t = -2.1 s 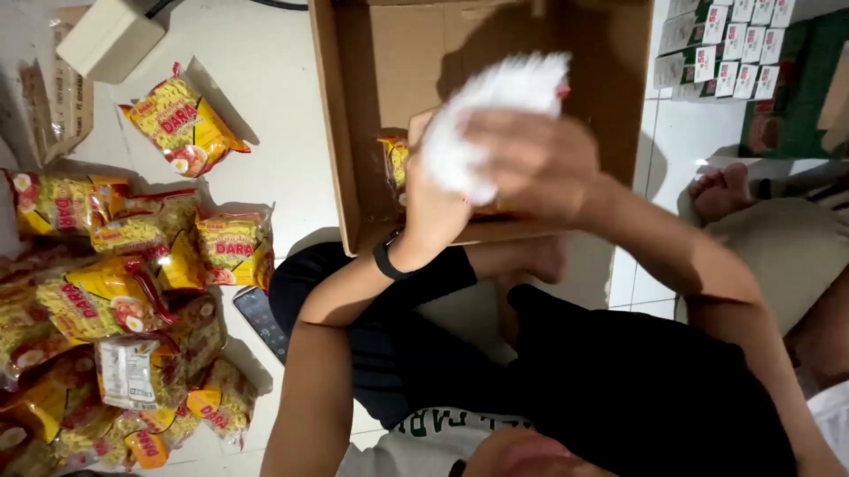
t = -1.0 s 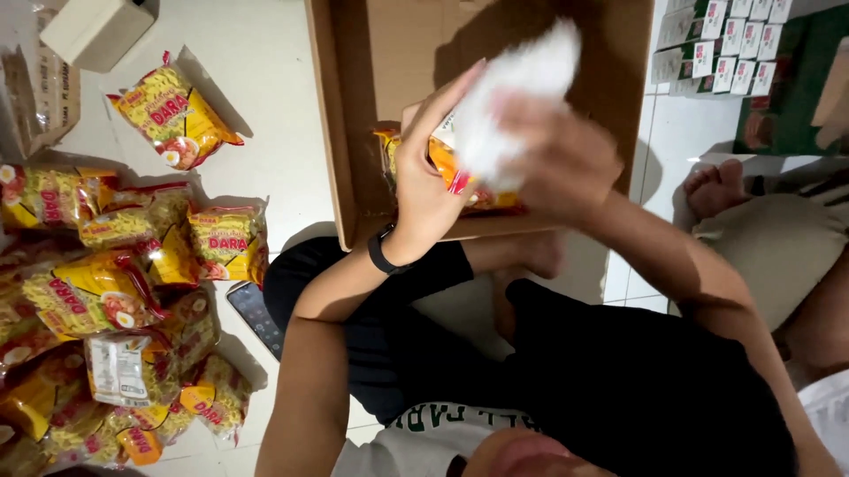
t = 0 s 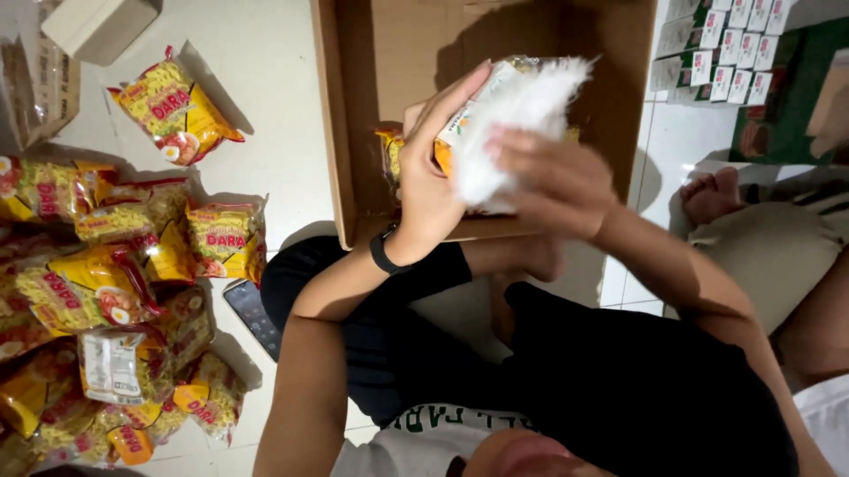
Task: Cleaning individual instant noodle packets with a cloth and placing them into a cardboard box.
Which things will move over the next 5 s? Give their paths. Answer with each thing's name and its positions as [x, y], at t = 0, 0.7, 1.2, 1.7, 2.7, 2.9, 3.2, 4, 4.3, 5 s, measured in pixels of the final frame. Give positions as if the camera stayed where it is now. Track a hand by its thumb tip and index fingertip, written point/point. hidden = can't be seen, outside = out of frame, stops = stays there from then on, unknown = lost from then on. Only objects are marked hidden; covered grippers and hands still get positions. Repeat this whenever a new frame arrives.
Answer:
yellow instant noodle packet: [480, 113] [483, 131] [491, 113] [486, 117] [477, 132] [481, 124] [480, 125] [483, 119] [477, 133] [489, 130]
fluffy white cloth: [515, 122] [528, 94] [510, 126] [515, 125] [532, 73] [520, 122] [514, 112] [508, 120] [525, 90] [512, 139]
right hand: [492, 193]/[496, 184] [533, 166]/[511, 145] [518, 207]/[511, 162] [491, 201]/[496, 190] [509, 166]/[505, 144] [488, 190]/[501, 187] [503, 191]/[499, 181] [497, 190]/[484, 185] [512, 137]/[504, 131] [517, 161]/[535, 106]

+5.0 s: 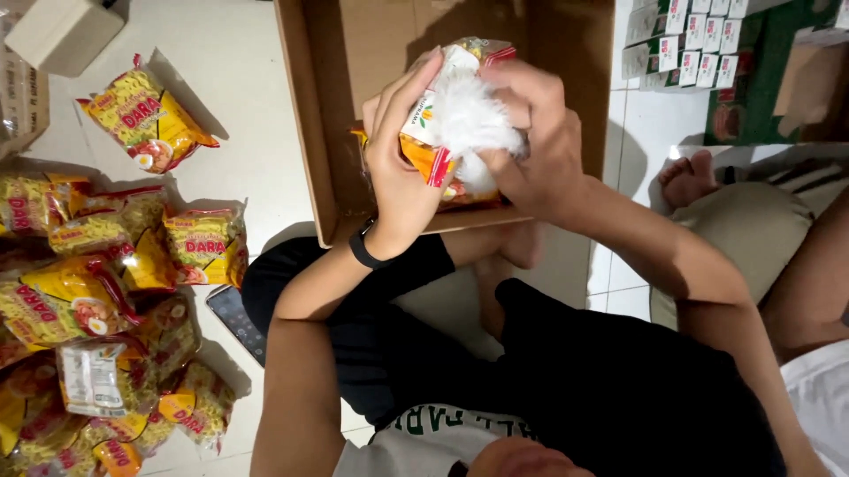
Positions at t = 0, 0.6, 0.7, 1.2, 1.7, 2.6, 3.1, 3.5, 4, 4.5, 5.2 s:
yellow instant noodle packet: [448, 113] [482, 120] [481, 124] [464, 111] [449, 110] [451, 107] [461, 97] [459, 115] [463, 97] [461, 91] [464, 113]
fluffy white cloth: [474, 122] [507, 147] [504, 145] [493, 129] [503, 84] [471, 107] [451, 147] [482, 104] [457, 157] [462, 149] [479, 107]
left hand: [467, 122]/[438, 63] [495, 133]/[484, 75] [492, 137]/[484, 76] [461, 148]/[463, 74] [472, 121]/[438, 63] [460, 116]/[438, 66] [473, 128]/[448, 68] [472, 119]/[447, 65] [466, 116]/[452, 68] [480, 133]/[448, 66] [484, 127]/[461, 70]
right hand: [480, 143]/[495, 88] [528, 119]/[500, 111] [525, 119]/[500, 131] [491, 135]/[495, 113] [511, 97]/[511, 95] [493, 148]/[490, 142] [485, 184]/[473, 175] [491, 158]/[481, 152] [492, 227]/[460, 203] [470, 200]/[458, 193] [516, 156]/[494, 140]

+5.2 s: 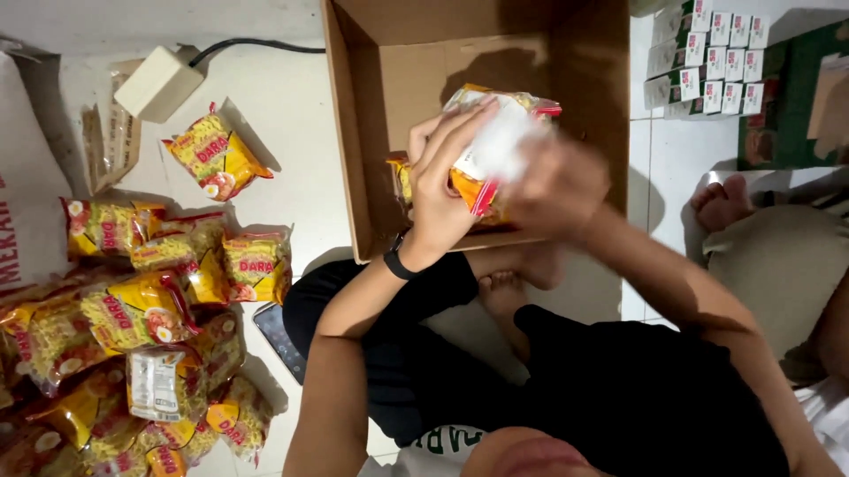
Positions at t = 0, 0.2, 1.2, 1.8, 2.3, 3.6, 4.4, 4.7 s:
yellow instant noodle packet: [491, 146] [492, 133] [484, 143] [486, 148] [483, 133] [443, 118] [439, 124] [435, 120]
fluffy white cloth: [504, 140] [495, 167] [543, 87] [517, 124] [588, 81] [472, 162] [489, 161] [457, 189]
left hand: [509, 158]/[488, 110] [509, 160]/[480, 107] [509, 158]/[486, 112] [505, 156]/[490, 110] [488, 175]/[468, 108] [405, 125]/[447, 102] stops
right hand: [538, 183]/[519, 169] [511, 216]/[502, 202] [533, 124]/[537, 151] [528, 142]/[530, 156] [602, 89]/[595, 96] [487, 200]/[483, 190] [500, 166]/[500, 164] [466, 228]/[469, 222]

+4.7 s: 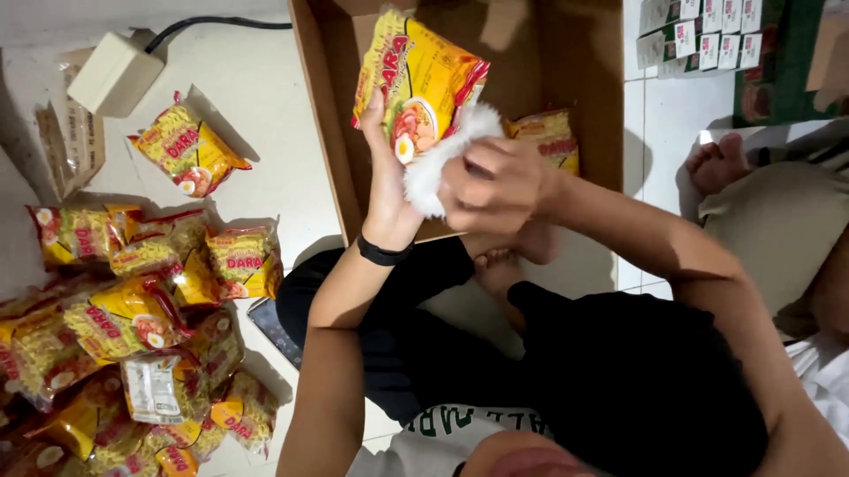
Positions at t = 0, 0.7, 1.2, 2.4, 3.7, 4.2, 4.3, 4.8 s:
fluffy white cloth: [446, 162] [461, 135] [441, 177] [476, 116] [515, 72] [482, 108] [444, 175] [444, 170]
left hand: [377, 95]/[422, 67] [382, 98]/[426, 69] [381, 96]/[425, 69] [389, 97]/[419, 74] [391, 99]/[421, 74] [387, 98]/[419, 74] [387, 97]/[422, 74] [388, 98]/[440, 80]
right hand: [459, 203]/[462, 197] [478, 152]/[491, 163] [447, 203]/[466, 207] [495, 132]/[490, 138] [511, 83]/[528, 76] [504, 140]/[497, 122] [465, 204]/[468, 190] [437, 224]/[441, 227]

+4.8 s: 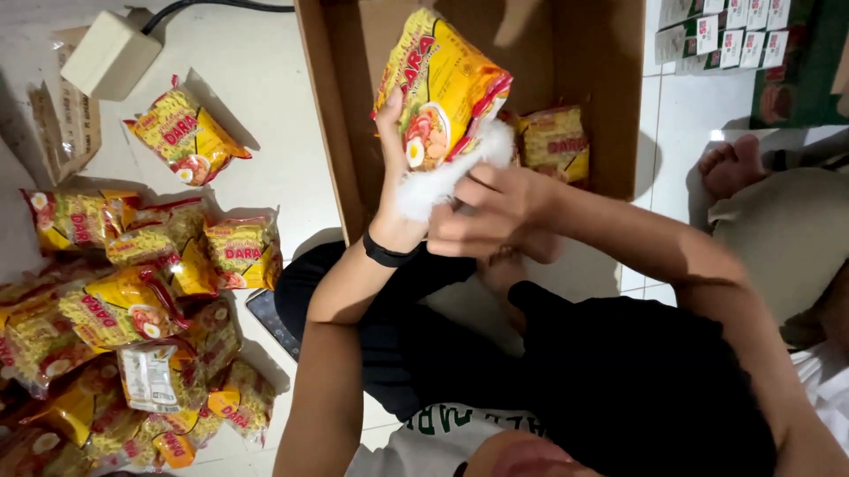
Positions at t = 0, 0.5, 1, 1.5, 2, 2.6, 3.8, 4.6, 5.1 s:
yellow instant noodle packet: [442, 87] [436, 91] [431, 97] [445, 121] [455, 117] [475, 150] [462, 152] [472, 148] [477, 178]
fluffy white cloth: [454, 172] [448, 164] [453, 146] [494, 104] [504, 165] [604, 77] [538, 109] [517, 88] [545, 93]
left hand: [398, 94]/[453, 75] [422, 123]/[408, 87] [386, 125]/[449, 103] [447, 160]/[420, 109] [466, 170]/[443, 95] [462, 144]/[486, 97] [441, 124]/[476, 105] [449, 157]/[435, 118] [459, 166]/[463, 130]
right hand: [445, 228]/[448, 231] [448, 210]/[448, 206] [460, 206]/[445, 209] [503, 131]/[504, 119] [507, 169]/[513, 155] [598, 77]/[626, 74] [551, 145]/[546, 133] [525, 147]/[518, 111] [559, 91]/[554, 104]

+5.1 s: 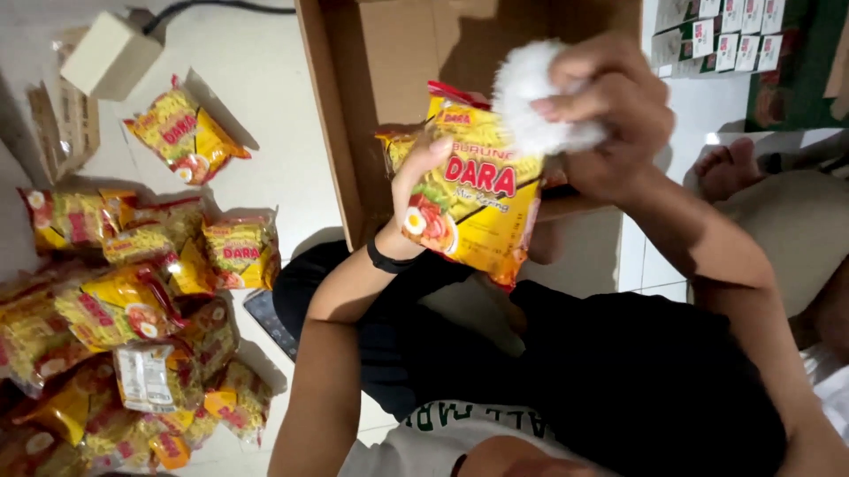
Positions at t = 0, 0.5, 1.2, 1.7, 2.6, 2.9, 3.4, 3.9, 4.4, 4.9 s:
yellow instant noodle packet: [474, 183] [484, 168] [438, 116] [444, 127] [435, 125] [432, 144] [421, 116] [421, 113] [424, 145] [396, 132]
fluffy white cloth: [541, 101] [530, 94] [505, 155] [468, 132] [451, 154] [455, 83] [441, 182] [436, 186] [455, 85] [422, 57]
left hand: [456, 171]/[460, 135] [460, 136]/[450, 105] [355, 80]/[424, 53] [393, 99]/[445, 68] [411, 90]/[434, 51] [405, 89]/[438, 57] [395, 93]/[421, 43] [396, 91]/[420, 47] [414, 92]/[449, 39] [377, 81]/[409, 38]
right hand: [555, 98]/[550, 112] [525, 143]/[525, 118] [499, 209]/[492, 197] [478, 171]/[473, 155] [463, 216]/[442, 203] [446, 128]/[455, 120] [451, 210]/[438, 190] [451, 230]/[430, 217] [456, 135]/[453, 123] [417, 101]/[427, 96]

